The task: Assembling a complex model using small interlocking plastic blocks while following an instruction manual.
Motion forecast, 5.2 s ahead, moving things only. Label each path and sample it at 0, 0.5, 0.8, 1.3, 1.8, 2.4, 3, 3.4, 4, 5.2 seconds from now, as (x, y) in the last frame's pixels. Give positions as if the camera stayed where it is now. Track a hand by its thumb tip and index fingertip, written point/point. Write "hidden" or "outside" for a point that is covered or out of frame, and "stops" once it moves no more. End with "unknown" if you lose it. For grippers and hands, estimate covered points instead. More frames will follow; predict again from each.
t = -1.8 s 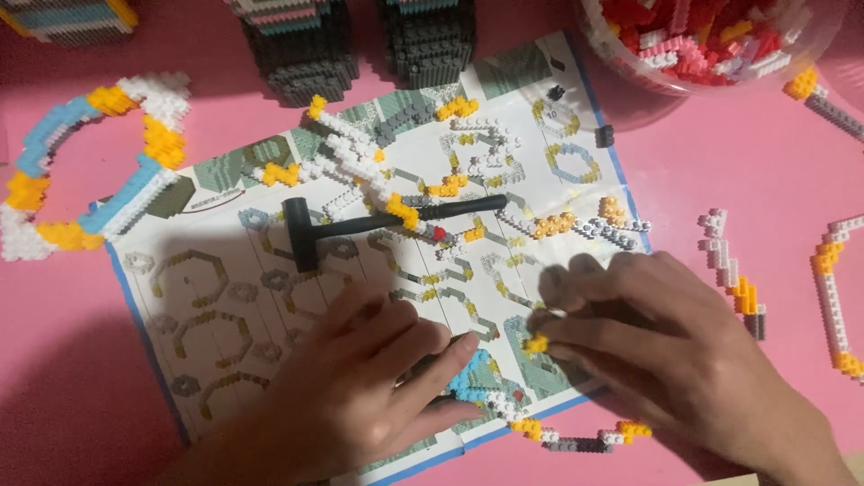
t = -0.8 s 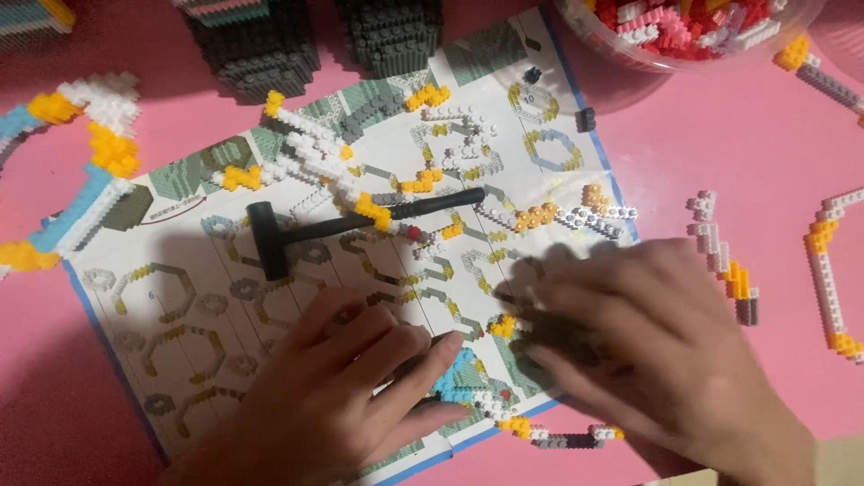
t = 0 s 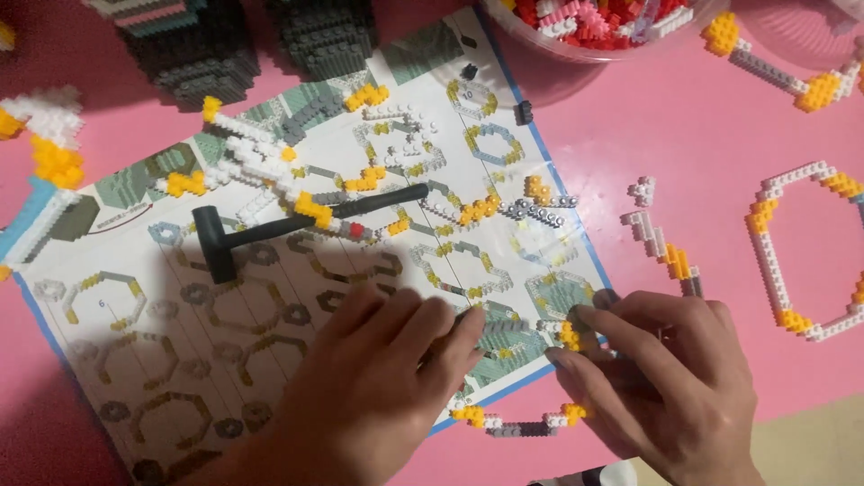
grey and white block strip with yellow end: (513, 327) (509, 328) (509, 309) (514, 303) (513, 291) (511, 291) (513, 294) (511, 296) (512, 299) (489, 309)
open block ring with two blue ends: (521, 425) (521, 425) (521, 425) (520, 421) (518, 406) (523, 405) (522, 408) (520, 409) (522, 415) (524, 420)
left hand: (479, 348)/(475, 319) (488, 331)/(468, 335) (492, 315)/(476, 303) (499, 313)/(513, 294) (510, 305)/(508, 296) (513, 311)/(506, 294) (501, 362)/(509, 299) (500, 364)/(506, 300) (507, 354)/(504, 302) (497, 370)/(509, 309)
right hand: (557, 357)/(591, 318) (544, 356)/(558, 324) (548, 355)/(565, 330) (540, 336)/(552, 328) (539, 327)/(551, 317) (537, 318)/(543, 315) (537, 325)/(552, 320) (547, 322)/(541, 321) (541, 339)/(542, 314) (543, 366)/(567, 304)

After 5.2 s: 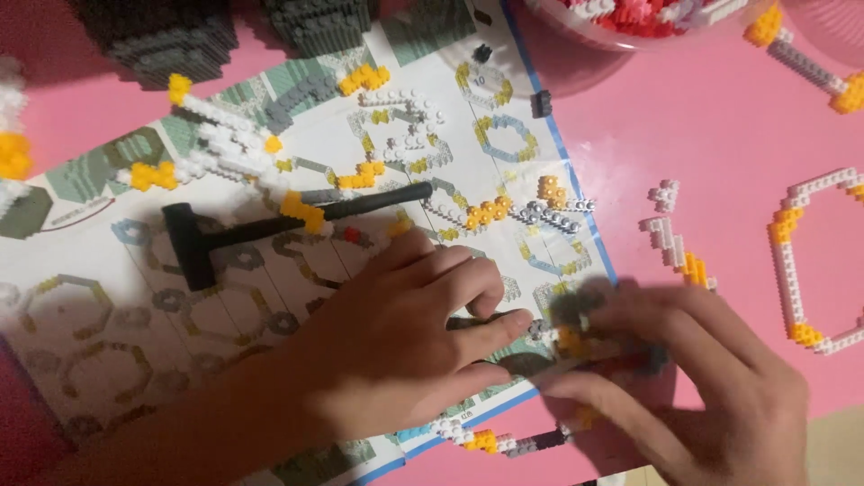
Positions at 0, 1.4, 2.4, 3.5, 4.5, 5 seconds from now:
grey and white block strip with yellow end: (499, 321) (517, 368) stops
open block ring with two blue ends: (532, 440) outside outside outside outside outside
left hand: (501, 379)/(518, 317) (434, 442)/(407, 391) (443, 458)/(404, 406) (446, 474)/(416, 394) (407, 448)/(362, 447) (403, 418)/(363, 437)
right hand: (554, 383)/(582, 315) (579, 400)/(625, 353) (716, 399)/(654, 379) (672, 385)/(645, 374) (668, 375)/(651, 370) (667, 367)/(652, 371)

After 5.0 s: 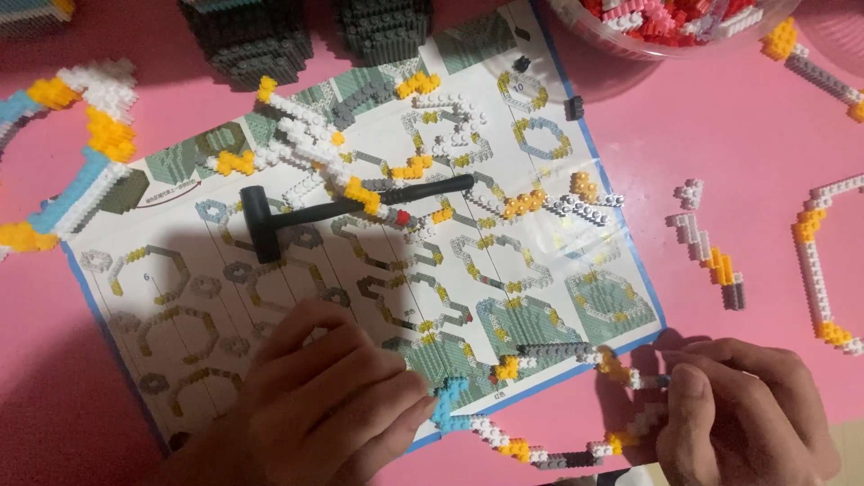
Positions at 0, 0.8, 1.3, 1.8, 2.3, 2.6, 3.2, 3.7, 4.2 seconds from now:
open block ring with two blue ends: (564, 456) (569, 466) outside stops
small white block piece: (690, 193) (690, 193) (690, 193) (693, 189) (639, 288) (512, 440) (480, 430) (484, 422) (504, 431)
left hand: (442, 382)/(409, 394) (459, 481)/(496, 378) (468, 482)/(479, 376) (469, 448)/(469, 380) (469, 481)/(454, 378) (457, 463)/(448, 373) (464, 446)/(444, 380) (466, 449)/(442, 381) (472, 441)/(441, 380)
right hand: (692, 356)/(677, 363) (693, 355)/(679, 363) (719, 317)/(728, 316) (699, 213)/(704, 217) (645, 327)/(642, 288) (483, 455)/(500, 432) (460, 464)/(477, 412) (477, 463)/(487, 419) (483, 444)/(495, 426)

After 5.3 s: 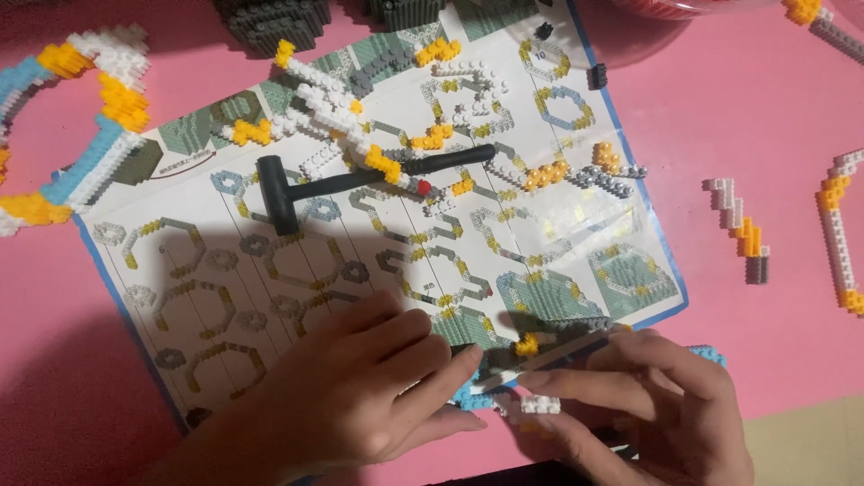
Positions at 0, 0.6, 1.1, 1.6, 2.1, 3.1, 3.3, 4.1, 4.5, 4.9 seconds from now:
small white block piece: (540, 405) (550, 416) (598, 420) (602, 413) (661, 397) hidden hidden (723, 136) stops
short white and yellow block piece: (451, 192) (451, 192) (451, 192) (451, 192) (451, 192) (451, 192) (451, 192) (452, 186) (457, 210) (515, 245)
left hand: (494, 414)/(467, 357) (496, 439)/(476, 357) (502, 422)/(474, 363) (500, 418)/(474, 364) (498, 432)/(503, 356) (525, 363)/(511, 342) (511, 353)/(490, 334) (383, 185)/(385, 162) (394, 196)/(354, 196) (439, 249)/(404, 226)
right hand: (539, 430)/(611, 354) (537, 434)/(599, 366) (583, 437)/(602, 406) (608, 435)/(637, 376) (637, 408)/(649, 384) (741, 370)/(752, 345) (760, 284)/(785, 259) (474, 216)/(488, 177) (466, 225)/(465, 190) (546, 255)/(556, 234)

